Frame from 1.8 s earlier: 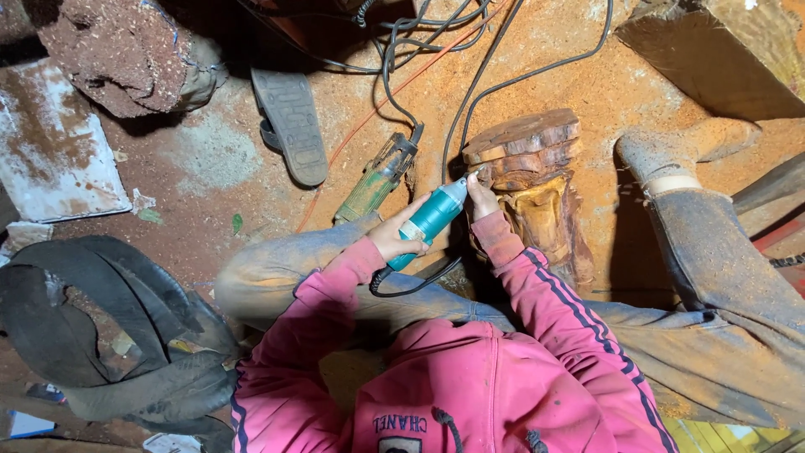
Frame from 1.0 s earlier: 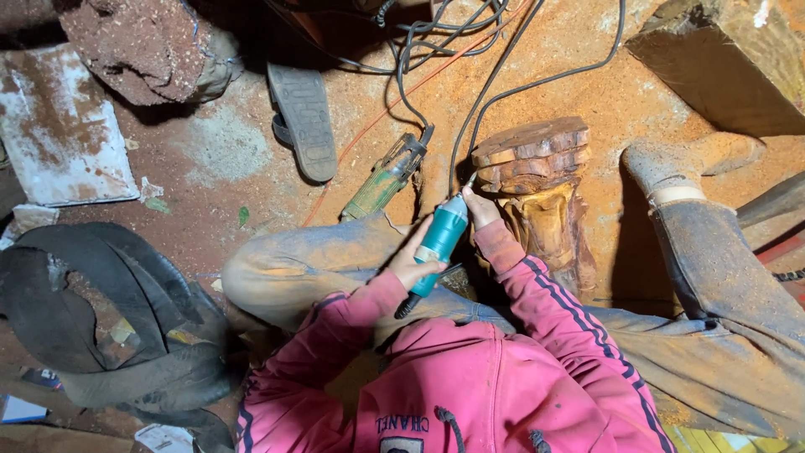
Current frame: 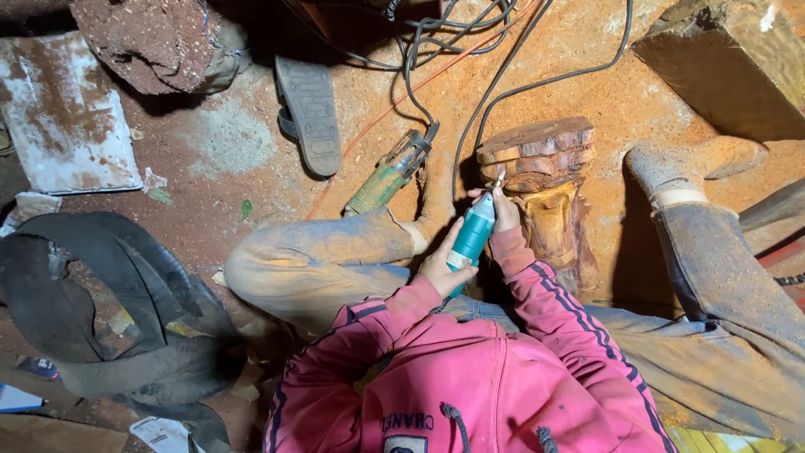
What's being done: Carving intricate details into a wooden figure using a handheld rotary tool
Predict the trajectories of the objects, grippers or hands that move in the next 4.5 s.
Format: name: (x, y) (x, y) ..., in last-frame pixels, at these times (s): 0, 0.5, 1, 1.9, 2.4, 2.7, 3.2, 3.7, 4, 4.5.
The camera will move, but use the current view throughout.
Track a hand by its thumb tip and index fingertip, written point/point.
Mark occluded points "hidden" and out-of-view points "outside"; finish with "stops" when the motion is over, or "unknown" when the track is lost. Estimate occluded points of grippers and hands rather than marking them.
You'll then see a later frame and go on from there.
right hand: (498, 187)/(474, 192) (493, 183)/(472, 193) (493, 185)/(472, 192) (492, 187)/(467, 192) (477, 184)/(457, 188) (492, 184)/(468, 192) (489, 183)/(467, 194) (476, 185)/(465, 201) (493, 188)/(469, 193) (492, 190)/(471, 194)

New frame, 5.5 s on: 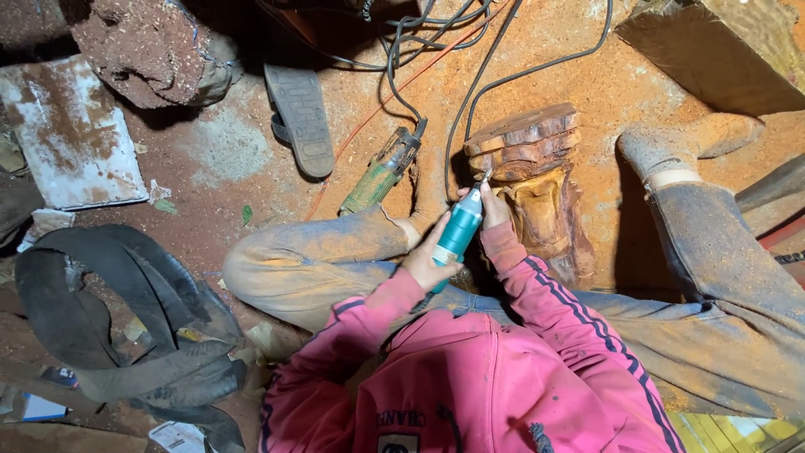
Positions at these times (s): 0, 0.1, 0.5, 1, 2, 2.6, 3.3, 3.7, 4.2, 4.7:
teal rotary tool: (455, 235) (448, 234) (433, 207) (451, 191) (448, 189) (439, 191) (435, 192) (433, 194) (432, 201) (450, 203)
left hand: (472, 266)/(456, 210) (459, 268)/(451, 208) (421, 242)/(439, 186) (434, 219)/(465, 166) (434, 217)/(461, 161) (428, 221)/(448, 166) (428, 224)/(443, 169) (424, 227)/(439, 172) (433, 234)/(441, 178) (459, 235)/(456, 178)
right hand: (486, 183)/(463, 190) (482, 184)/(461, 191) (486, 175)/(465, 179) (504, 169)/(481, 168) (500, 163)/(475, 171) (487, 163)/(467, 170) (481, 159)/(462, 172) (478, 161)/(460, 172) (472, 164)/(455, 178) (485, 156)/(472, 170)

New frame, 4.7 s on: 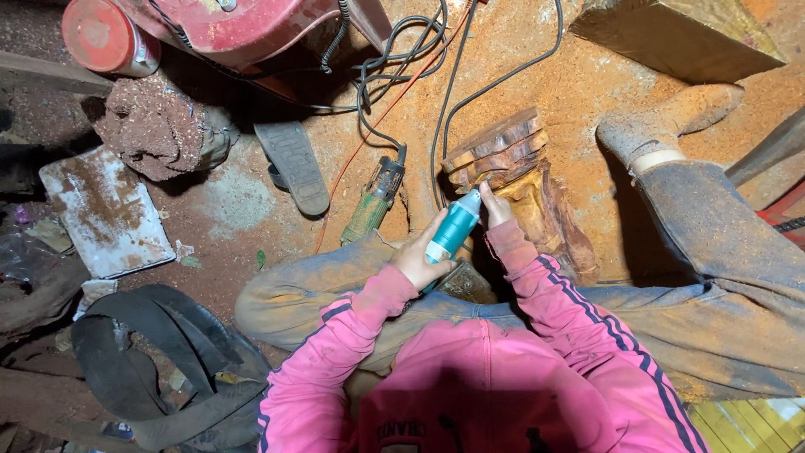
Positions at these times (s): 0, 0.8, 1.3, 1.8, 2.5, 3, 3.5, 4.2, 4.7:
teal rotary tool: (450, 232) (438, 237) (427, 239) (425, 226) (456, 201) (463, 188) (456, 196) (451, 205) (445, 211)
left hand: (458, 264)/(447, 210) (460, 261)/(442, 207) (450, 267)/(436, 210) (421, 263)/(428, 204) (444, 236)/(467, 179) (448, 220)/(473, 163) (445, 231)/(467, 173) (441, 238)/(460, 181) (441, 246)/(453, 189)
right hand: (478, 179)/(470, 194) (467, 187)/(461, 202) (455, 188)/(445, 202) (463, 185)/(448, 191) (508, 173)/(487, 177) (511, 158)/(486, 166) (503, 162)/(480, 173) (495, 170)/(477, 182) (486, 173)/(468, 185)

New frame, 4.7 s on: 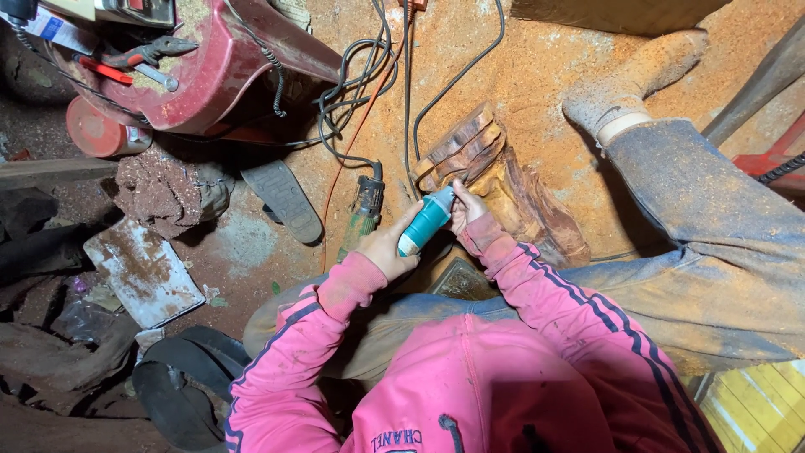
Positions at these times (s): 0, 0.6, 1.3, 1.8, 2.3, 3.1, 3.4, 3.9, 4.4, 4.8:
teal rotary tool: (423, 225) (432, 227) (434, 232) (459, 225) (461, 228) (430, 231) (429, 229) (425, 242) (550, 212) (557, 231)
left hand: (419, 262)/(420, 205) (436, 264)/(426, 205) (447, 266)/(431, 210) (469, 253)/(445, 201) (464, 241)/(444, 193) (456, 244)/(439, 192) (441, 244)/(433, 192) (439, 255)/(428, 206) (534, 274)/(536, 210) (576, 245)/(592, 247)
right hand: (459, 178)/(445, 194) (461, 175)/(462, 193) (450, 168)/(454, 193) (449, 160)/(460, 178) (472, 164)/(483, 184) (456, 172)/(456, 194) (466, 172)/(460, 190) (454, 182)/(448, 203) (557, 125)/(531, 155) (526, 174)/(521, 202)

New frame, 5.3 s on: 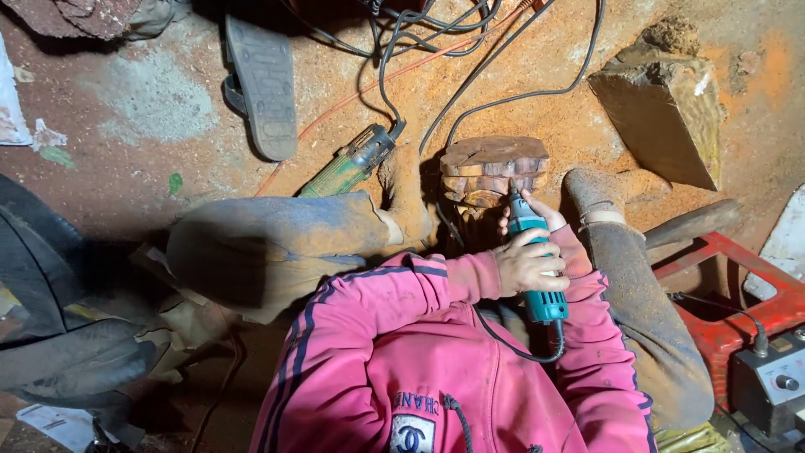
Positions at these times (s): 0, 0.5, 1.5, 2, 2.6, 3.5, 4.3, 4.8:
teal rotary tool: (535, 254) (537, 255) (542, 258) (552, 256) (546, 259) (548, 259) (527, 238) (465, 207)
left hand: (555, 274)/(568, 281) (556, 271)/(570, 277) (559, 275)/(575, 282) (561, 264)/(588, 269) (555, 269)/(584, 274) (575, 275)/(577, 281) (532, 227)/(526, 207) (470, 236)/(468, 178)
right hand: (526, 192)/(510, 212) (521, 191)/(512, 212) (532, 231)/(525, 199) (529, 203)/(524, 212) (514, 193)/(515, 212) (530, 196)/(527, 219) (579, 176)/(545, 184) (524, 163)/(500, 171)

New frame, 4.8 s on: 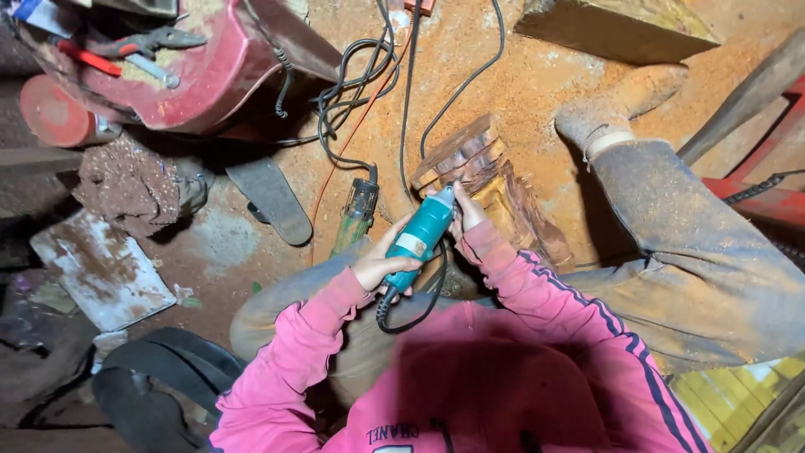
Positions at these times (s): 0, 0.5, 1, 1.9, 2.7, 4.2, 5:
teal rotary tool: (419, 238) (419, 228) (420, 240) (411, 249) (402, 247) stops
left hand: (425, 264)/(413, 212) (427, 243)/(419, 203) (428, 257)/(423, 214) (403, 276)/(406, 229) (392, 272)/(397, 224) (391, 285)/(384, 235) (391, 283)/(387, 234)
right hand: (450, 174)/(440, 190) (456, 175)/(445, 192) (463, 188)/(453, 204) (455, 192)/(448, 214) (448, 196)/(440, 215) (431, 205)/(426, 221) (434, 207)/(430, 219)

